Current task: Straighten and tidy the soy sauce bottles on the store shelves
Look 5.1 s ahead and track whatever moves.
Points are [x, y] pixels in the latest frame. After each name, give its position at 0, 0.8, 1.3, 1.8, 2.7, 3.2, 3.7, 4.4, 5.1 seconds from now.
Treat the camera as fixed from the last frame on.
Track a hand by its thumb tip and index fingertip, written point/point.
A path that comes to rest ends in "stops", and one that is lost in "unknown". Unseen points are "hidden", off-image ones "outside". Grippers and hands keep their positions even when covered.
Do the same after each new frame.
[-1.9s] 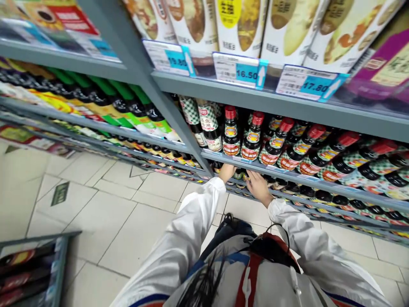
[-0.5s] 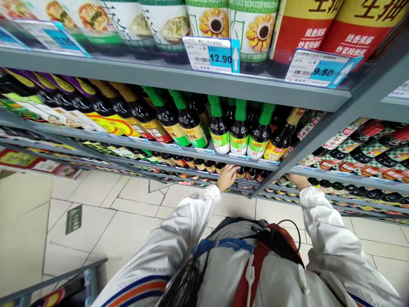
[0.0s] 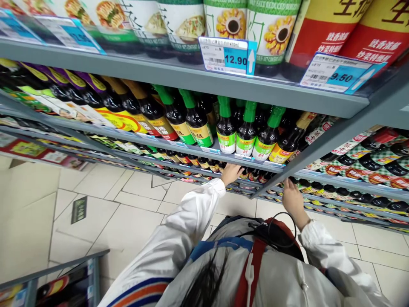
left hand: [243, 169]/[243, 166] [246, 163]/[250, 157] [248, 162]/[251, 157] [234, 173]/[239, 163] [190, 242]/[188, 241] [204, 240]/[202, 241] [180, 227]/[179, 226] [142, 237]/[141, 236] unknown
right hand: [287, 188]/[285, 179] [254, 165]/[256, 157] [254, 167]/[256, 160] [255, 163]/[257, 157] [215, 158]/[221, 157] [216, 157]/[222, 157] [218, 156]/[224, 158] [211, 154]/[217, 153] [201, 153]/[205, 152]

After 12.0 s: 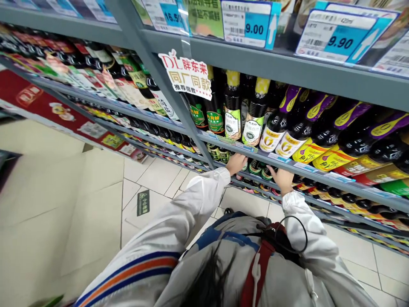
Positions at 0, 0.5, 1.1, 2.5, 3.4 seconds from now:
right hand: [271, 165]/[279, 163] [277, 162]/[280, 156] [277, 163]/[280, 158] [246, 151]/[249, 148] [245, 152]/[251, 149]

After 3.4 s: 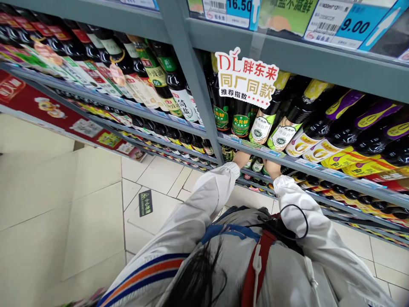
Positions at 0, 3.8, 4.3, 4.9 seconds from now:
right hand: [263, 155]/[268, 151] [260, 225]/[258, 216] outside [352, 301]/[342, 289]

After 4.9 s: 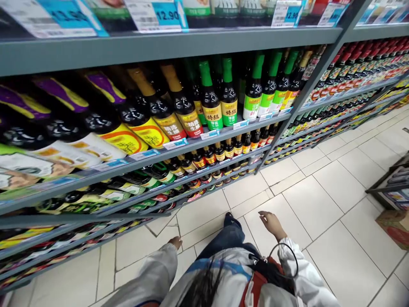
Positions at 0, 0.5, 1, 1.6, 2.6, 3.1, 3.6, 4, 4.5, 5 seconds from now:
right hand: [261, 216]/[257, 214] [261, 199]/[257, 198] [255, 172]/[255, 169] [245, 164]/[248, 159] [240, 156]/[247, 151] [254, 156]/[256, 155] [249, 156]/[254, 151] stops

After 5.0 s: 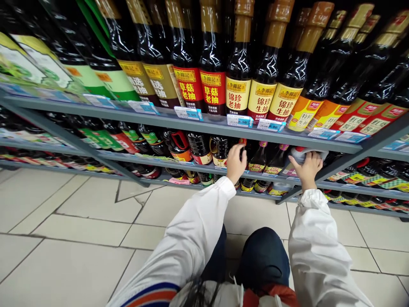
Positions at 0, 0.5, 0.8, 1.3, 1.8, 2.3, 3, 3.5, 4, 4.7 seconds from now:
left hand: [245, 151]/[246, 145] [248, 150]/[240, 145] [248, 150]/[240, 145] [215, 147]/[218, 143] [211, 144]/[212, 139] [173, 138]/[175, 128] [205, 141]/[197, 128] [207, 135]/[203, 125] [206, 129]/[202, 120] [204, 127]/[204, 122]

